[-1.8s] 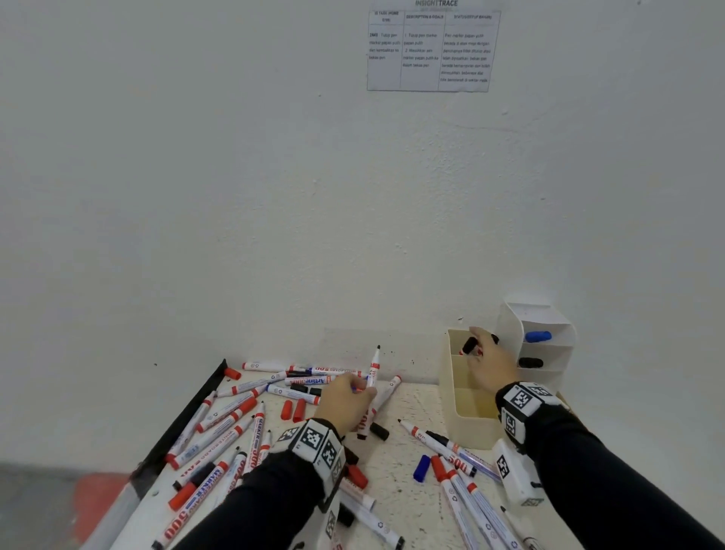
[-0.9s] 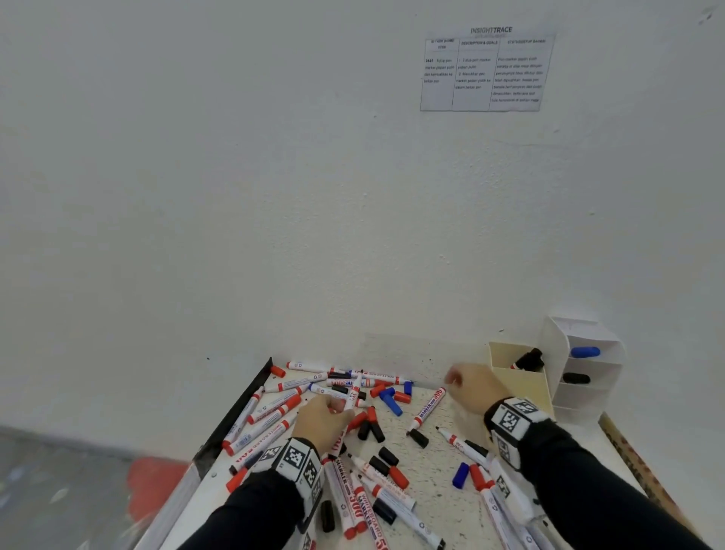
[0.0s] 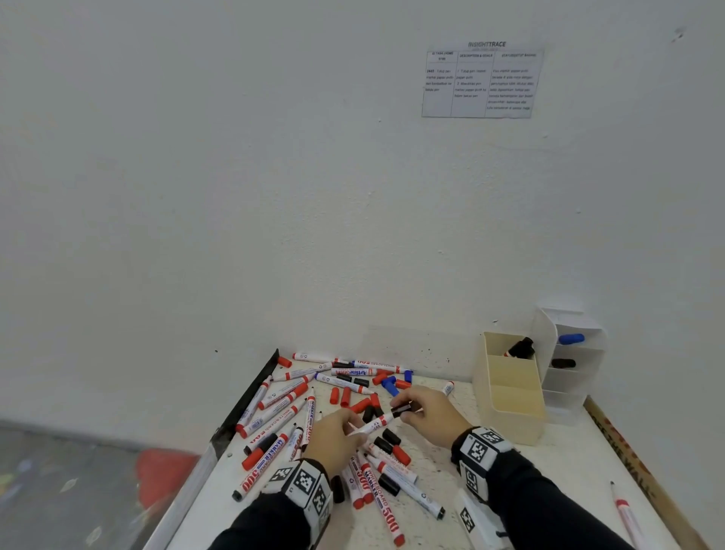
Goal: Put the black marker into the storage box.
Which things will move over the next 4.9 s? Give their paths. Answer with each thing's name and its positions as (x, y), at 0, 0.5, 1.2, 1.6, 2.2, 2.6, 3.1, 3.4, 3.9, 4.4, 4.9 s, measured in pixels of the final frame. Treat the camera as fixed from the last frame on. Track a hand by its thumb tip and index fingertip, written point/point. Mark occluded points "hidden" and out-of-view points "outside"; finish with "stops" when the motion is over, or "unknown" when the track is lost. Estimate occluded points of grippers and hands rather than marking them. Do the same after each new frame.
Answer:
white marker with black tip: (372, 426) (424, 427) (510, 339) (518, 345) (512, 351) (513, 349) hidden hidden hidden hidden hidden
black marker cap: (401, 409) (439, 415) (526, 335) (531, 335) (515, 346) hidden hidden hidden hidden hidden hidden
white marker with black tip: (410, 489) (410, 489) (425, 501) (428, 501) (397, 451) (366, 417) (342, 422) (363, 427) (398, 442) (449, 445) (520, 437)
black marker cap: hidden hidden (425, 425) (425, 425) (425, 425) (425, 425) (404, 404) (412, 386) (433, 435) (490, 449) (570, 414)
left hand: (365, 429)/(365, 422) (423, 417)/(426, 446) (414, 470)/(407, 469) (428, 467)/(415, 474) (401, 442)/(400, 438) (370, 428)/(361, 407) (341, 432)/(340, 416) (354, 435)/(360, 416) (382, 440)/(396, 426) (454, 426)/(454, 462) (483, 457)/(492, 467)
right hand: (402, 412)/(390, 403) (434, 386)/(445, 418) (524, 336)/(521, 323) (536, 336)/(532, 321) (515, 370)/(510, 353) (420, 414)/(408, 403) (404, 402)/(406, 402) (408, 385)/(403, 381) (423, 419)/(417, 412) (456, 400)/(469, 435) (536, 385)/(533, 401)

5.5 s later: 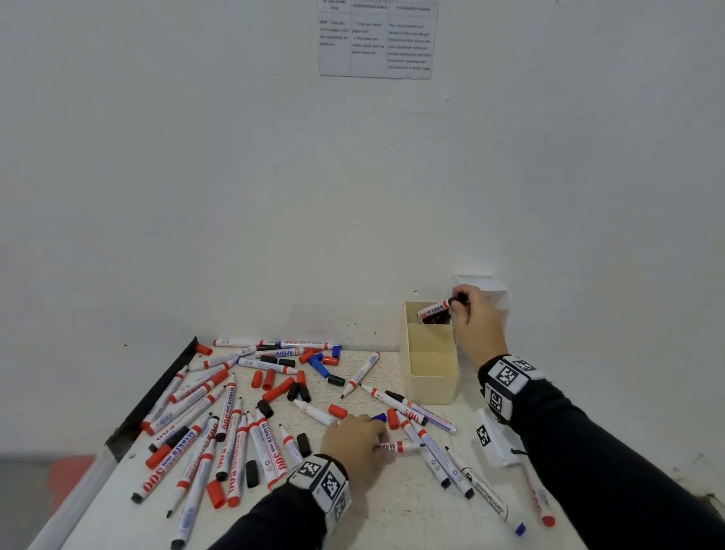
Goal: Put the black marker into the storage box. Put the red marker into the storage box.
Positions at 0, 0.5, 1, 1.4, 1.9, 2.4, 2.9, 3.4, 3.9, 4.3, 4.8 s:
white marker with black tip: (439, 307) (418, 315) (418, 314) (417, 316) hidden hidden hidden hidden hidden hidden hidden
black marker cap: (459, 299) (422, 306) (421, 309) (420, 312) hidden hidden hidden hidden hidden hidden hidden
white marker with red tip: (393, 447) (327, 415) (274, 406) (270, 392) (263, 394) (286, 406) (267, 422) (281, 415) (307, 422) (332, 432) (349, 446)
black marker cap: (335, 380) (335, 380) (335, 380) (335, 380) (329, 352) (313, 374) (349, 387) hidden hidden hidden hidden
red marker cap: (338, 411) (338, 411) (338, 411) (338, 411) (338, 411) (338, 411) (338, 411) (326, 386) (342, 403) (356, 420) (376, 434)
left hand: (394, 447)/(389, 439) (342, 392)/(337, 395) (289, 385)/(284, 390) (279, 392)/(275, 381) (271, 398)/(271, 392) (289, 408)/(292, 396) (277, 409)/(269, 408) (281, 417)/(285, 404) (297, 425)/(306, 411) (320, 426)/(333, 425) (359, 446)/(358, 430)
right hand: (457, 301)/(452, 291) (430, 311)/(424, 303) (413, 333)/(427, 304) (335, 376)/(326, 367) (325, 352)/(330, 352) (319, 370)/(313, 364) (346, 406)/(342, 398) (334, 392)/(329, 384) (350, 405)/(342, 394) (358, 404)/(363, 426) (378, 407)/(377, 442)

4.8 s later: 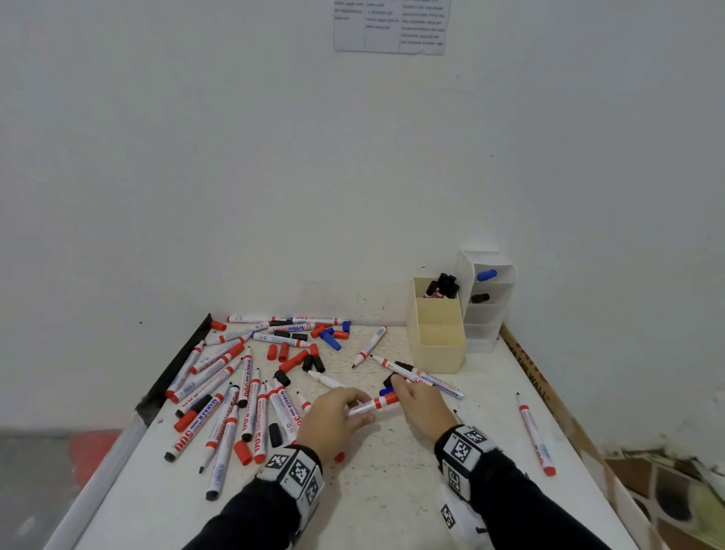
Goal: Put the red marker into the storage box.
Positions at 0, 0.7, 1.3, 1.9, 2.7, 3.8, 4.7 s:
white marker with red tip: (368, 407) (374, 413) (370, 412) (406, 393) (446, 306) (459, 320) (459, 320)
red marker cap: (391, 398) (384, 400) (380, 402) (434, 370) (456, 291) (464, 311) (464, 311)
white marker with black tip: (436, 417) (436, 417) (436, 417) (436, 417) (424, 430) (320, 389) (372, 394)
left hand: (376, 408)/(374, 394) (368, 401)/(376, 425) (372, 404)/(377, 427) (382, 387)/(401, 414) (429, 429)/(426, 414) (318, 390)/(322, 366) (354, 396)/(374, 379)
right hand: (393, 373)/(392, 406) (385, 375)/(389, 401) (380, 378)/(387, 404) (435, 349)/(432, 372) (455, 289)/(452, 282) (391, 380)/(369, 363) (395, 374)/(397, 372)

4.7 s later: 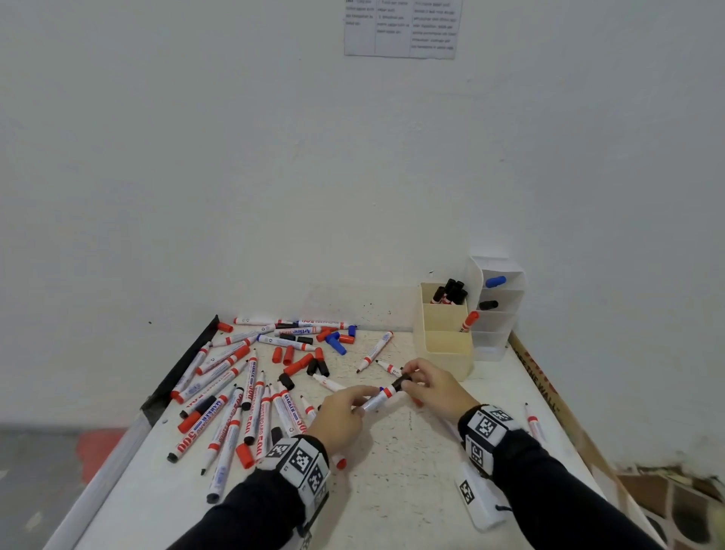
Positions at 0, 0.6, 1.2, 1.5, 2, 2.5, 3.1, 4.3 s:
black marker cap: (401, 382) (417, 391) (406, 289) (421, 260) (435, 289) (427, 295) stops
white marker with black tip: (376, 400) (392, 427) (415, 317) (426, 282) (432, 297) (426, 300) stops
white marker with red tip: (535, 426) (535, 426) (511, 419) (504, 417) (490, 409) (503, 403) (477, 400) (414, 407)
red marker cap: (412, 395) (412, 395) (412, 395) (412, 395) (412, 395) (419, 398) (422, 396) (397, 403)
left hand: (358, 402)/(378, 385) (412, 392)/(419, 415) (416, 302)/(408, 281) (423, 269)/(423, 247) (420, 299)/(439, 275) (422, 376)/(421, 376) (431, 397)/(424, 391) (396, 385)/(403, 401)
right hand: (400, 380)/(402, 379) (413, 366)/(417, 396) (534, 420)/(534, 393) (491, 398)/(492, 385) (476, 395)/(475, 382) (483, 375)/(481, 373) (459, 387)/(453, 388) (407, 403)/(416, 411)

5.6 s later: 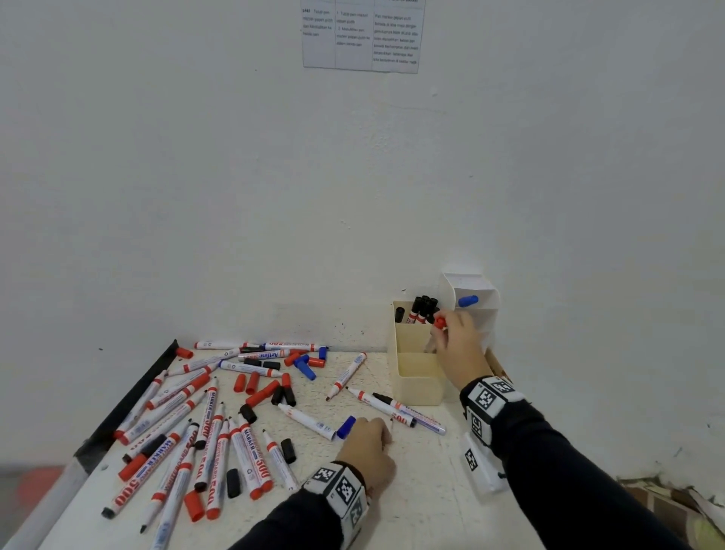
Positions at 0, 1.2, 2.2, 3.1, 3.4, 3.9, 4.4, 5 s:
white marker with red tip: (435, 337) (423, 346) stops
red marker cap: (439, 322) (424, 337) stops
white marker with black tip: hidden (235, 416) (293, 436) (348, 410) (402, 341) (420, 327) hidden hidden
black marker cap: (288, 450) (284, 444) (321, 413) (372, 380) (432, 313) (433, 311) hidden hidden
dark blue marker cap: (346, 428) (346, 428) (346, 428) (346, 428) (350, 423) (341, 416) (327, 399) (311, 425)
left hand: (390, 458)/(392, 437) (240, 416)/(237, 398) (293, 434)/(304, 427) (339, 401)/(348, 425) (345, 427)/(352, 422) (342, 421)/(347, 402) (331, 400)/(331, 382) (310, 428)/(315, 412)
right hand: (437, 324)/(435, 313) (276, 448)/(274, 432) (317, 415)/(315, 407) (368, 364)/(369, 383) (425, 312)/(422, 307) (431, 313)/(427, 302) (408, 311)/(409, 299) (474, 406)/(476, 409)

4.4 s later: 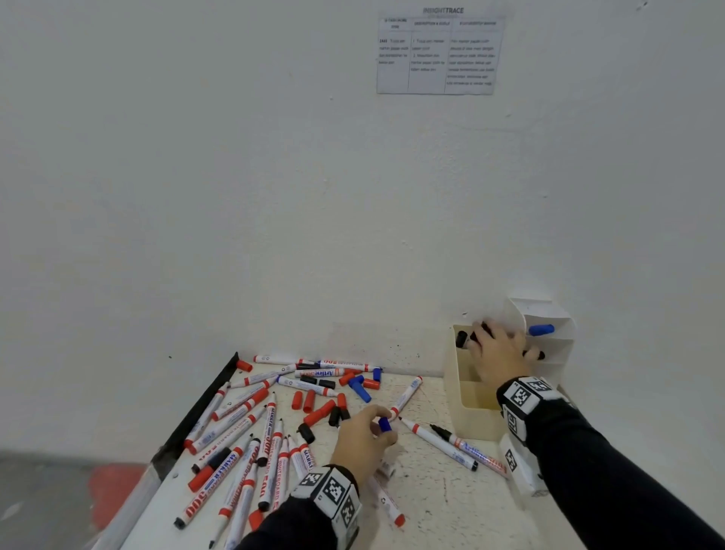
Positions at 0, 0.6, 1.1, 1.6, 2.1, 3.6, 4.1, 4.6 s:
dark blue marker cap: (384, 424) (370, 453) (391, 455) (391, 479) (405, 484) (491, 394) stops
white marker with blue end: hidden hidden (468, 472) (425, 487) (419, 495) (484, 403) stops
white marker with red tip: (387, 502) (387, 502) (387, 502) (387, 502) (387, 502) (301, 437) (275, 426) (311, 424)
red marker cap: hidden (326, 410) (326, 410) (326, 410) (326, 410) (326, 410) (332, 403) (338, 397)
left hand: (393, 428)/(391, 408) (371, 455)/(376, 439) (391, 452)/(393, 448) (394, 488)/(395, 475) (407, 453)/(414, 463) (314, 441)/(300, 425) (280, 433)/(275, 414) (308, 439)/(313, 418)
right hand: (474, 337)/(473, 324) (550, 448)/(551, 451) (474, 472)/(461, 471) (423, 478)/(413, 469) (411, 472)/(417, 509) (360, 425)/(348, 417) (304, 409)/(299, 401) (339, 396)/(329, 386)

